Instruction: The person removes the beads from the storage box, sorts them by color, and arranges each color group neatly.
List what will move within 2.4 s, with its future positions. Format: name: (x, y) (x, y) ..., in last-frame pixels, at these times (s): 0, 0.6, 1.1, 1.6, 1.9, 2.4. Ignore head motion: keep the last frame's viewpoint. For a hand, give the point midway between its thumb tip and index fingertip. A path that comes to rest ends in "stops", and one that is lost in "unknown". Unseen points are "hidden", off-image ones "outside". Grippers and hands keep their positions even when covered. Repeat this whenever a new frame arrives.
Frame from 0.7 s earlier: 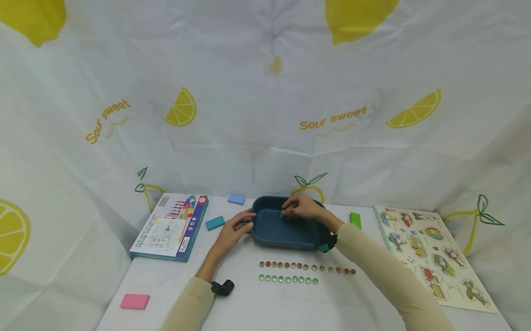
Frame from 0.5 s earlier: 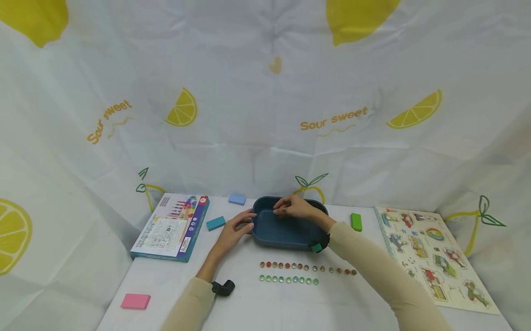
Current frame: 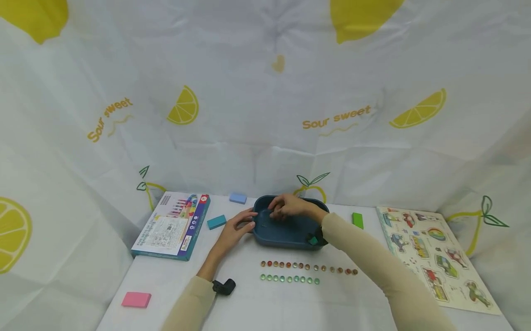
green glass bead: hidden (276, 234) (275, 236) (279, 230) (307, 237) (326, 281)
right hand: (278, 216) (283, 235) (281, 237) (285, 232) (312, 241) (332, 286)

